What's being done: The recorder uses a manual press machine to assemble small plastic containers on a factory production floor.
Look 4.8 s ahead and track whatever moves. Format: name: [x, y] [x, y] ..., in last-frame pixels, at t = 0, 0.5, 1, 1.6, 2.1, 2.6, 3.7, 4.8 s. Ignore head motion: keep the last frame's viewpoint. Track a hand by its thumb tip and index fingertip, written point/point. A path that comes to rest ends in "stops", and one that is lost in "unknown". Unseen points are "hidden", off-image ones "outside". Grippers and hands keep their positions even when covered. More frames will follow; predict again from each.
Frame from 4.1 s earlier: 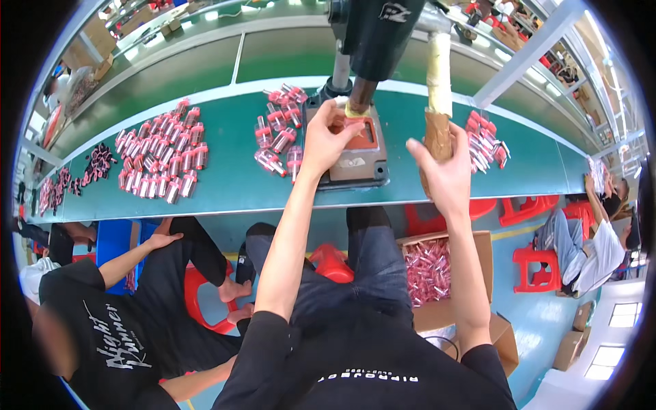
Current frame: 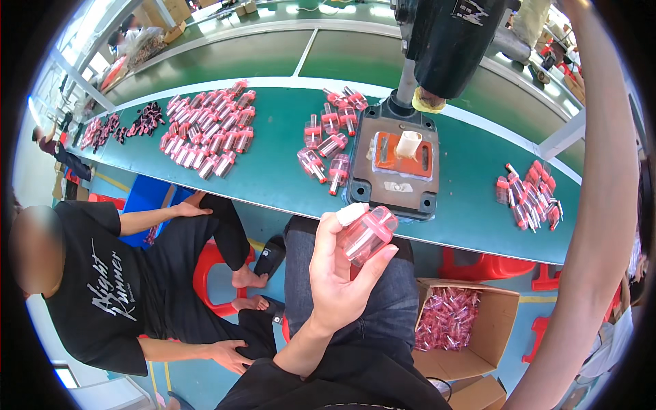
tape-wrapped press lever: hidden hidden [600, 65] [492, 158] stops
pink and clear plastic container: [369, 234] [354, 241] [339, 249] [329, 265] [357, 284] [368, 289] [375, 294] [225, 165]

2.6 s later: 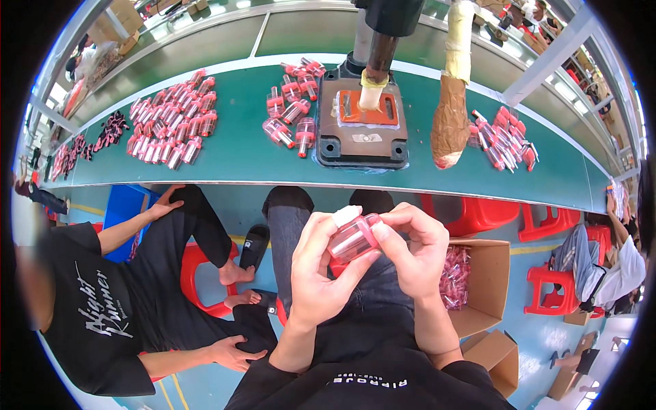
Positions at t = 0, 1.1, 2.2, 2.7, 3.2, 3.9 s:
pink and clear plastic container: [355, 238] [363, 250] [192, 153] hidden hidden hidden
left hand: [374, 258]/[356, 211] [365, 257]/[366, 231] [218, 154]/[193, 150] [234, 192]/[218, 195] [283, 212]/[271, 206] [305, 156]/[302, 137]
right hand: [375, 229]/[373, 221] [372, 249]/[377, 243] [370, 227]/[372, 231] [366, 228]/[367, 230] [337, 223]/[341, 223] [340, 224]/[342, 222]

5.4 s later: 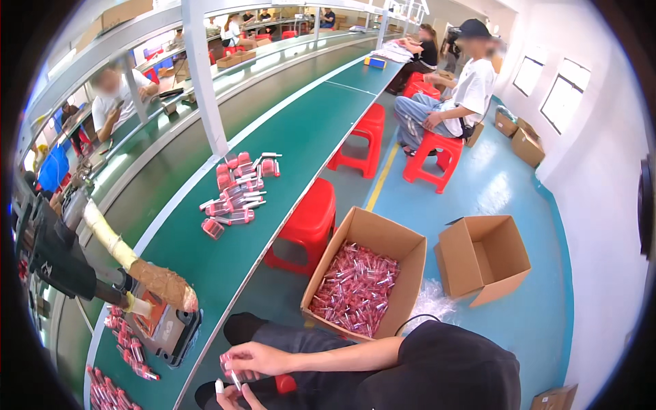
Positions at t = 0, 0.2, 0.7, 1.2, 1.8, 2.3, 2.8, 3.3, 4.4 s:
pink and clear plastic container: [230, 366] [236, 353] [222, 363] [220, 367] [220, 372] [221, 372] [212, 379] outside outside
left hand: [242, 387]/[219, 381] [255, 381]/[227, 369] [265, 381]/[220, 372] [266, 384]/[217, 376] [238, 386]/[206, 372] [242, 388]/[204, 376] [235, 380]/[198, 366] outside/[155, 396] outside
right hand: [227, 364]/[228, 369] [241, 348]/[231, 340] [237, 356]/[219, 339] [237, 363]/[218, 344] [237, 363]/[219, 347] [232, 359]/[214, 348] [233, 371]/[210, 356] [210, 305]/[209, 276] [253, 307]/[249, 306]

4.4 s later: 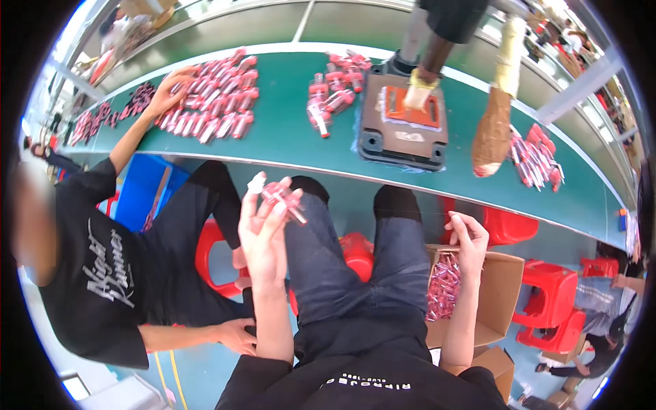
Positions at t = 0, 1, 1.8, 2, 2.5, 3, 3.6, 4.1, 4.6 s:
pink and clear plastic container: [281, 199] [305, 211] [299, 207] [300, 214] [285, 229] [253, 251] [235, 238] [298, 223] [310, 204]
left hand: [280, 206]/[262, 176] [297, 209]/[308, 183] [285, 199]/[308, 172] [289, 206]/[308, 180] [280, 225]/[289, 201] [249, 249]/[244, 232] [237, 235]/[230, 219] [295, 232]/[290, 195] [304, 206]/[306, 184]
right hand: [453, 218]/[449, 212] [330, 225]/[322, 225] [397, 208]/[400, 197] [409, 222]/[418, 208] [372, 257]/[374, 251] [329, 259]/[329, 245] [390, 219]/[394, 196] [373, 219]/[374, 194] [457, 168]/[485, 143]

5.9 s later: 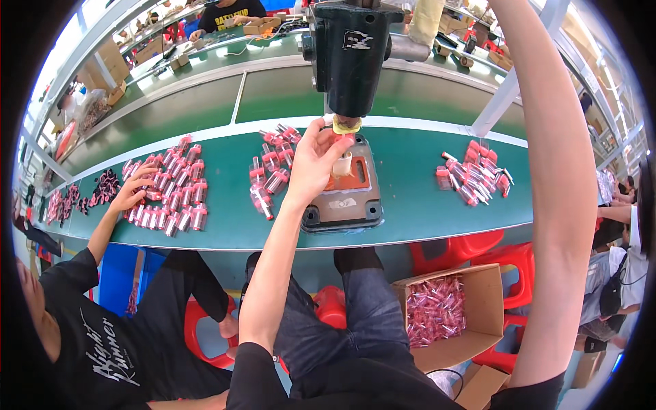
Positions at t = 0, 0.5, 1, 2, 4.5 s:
tape-wrapped press lever: hidden [422, 6] [428, 44] [432, 147] outside
pink and clear plastic container: [336, 141] [340, 146] [351, 149] [350, 159] [240, 171]
left hand: [350, 140]/[338, 122] [349, 151]/[336, 129] [356, 156]/[335, 128] [358, 165]/[339, 139] [258, 167]/[244, 155]

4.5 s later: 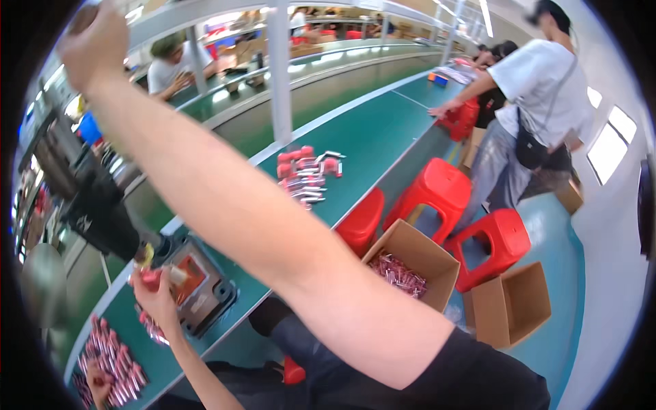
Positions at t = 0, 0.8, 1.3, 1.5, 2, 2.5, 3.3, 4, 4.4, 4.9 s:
pink and clear plastic container: [152, 279] [202, 319] [246, 330] [250, 330] [264, 311] [299, 285] [317, 154] [313, 152] [323, 150] [323, 150]
slim silver inner tube: hidden [236, 316] [270, 325] [281, 321] [307, 301] [324, 282] hidden hidden hidden hidden
left hand: [160, 270]/[145, 266] [217, 315]/[199, 299] [263, 324]/[236, 313] [266, 321]/[239, 309] [278, 322]/[253, 297] [297, 320]/[274, 291] [233, 336]/[230, 333] [233, 336]/[229, 332] [235, 334]/[232, 330] [245, 333]/[240, 330]
right hand: outside [232, 257]/[258, 185] [292, 319]/[286, 292] [283, 331]/[273, 311] [298, 309]/[291, 300] [310, 289]/[305, 287] [329, 131]/[339, 134] [305, 153]/[310, 145] [336, 195]/[336, 187] [299, 316]/[301, 316]

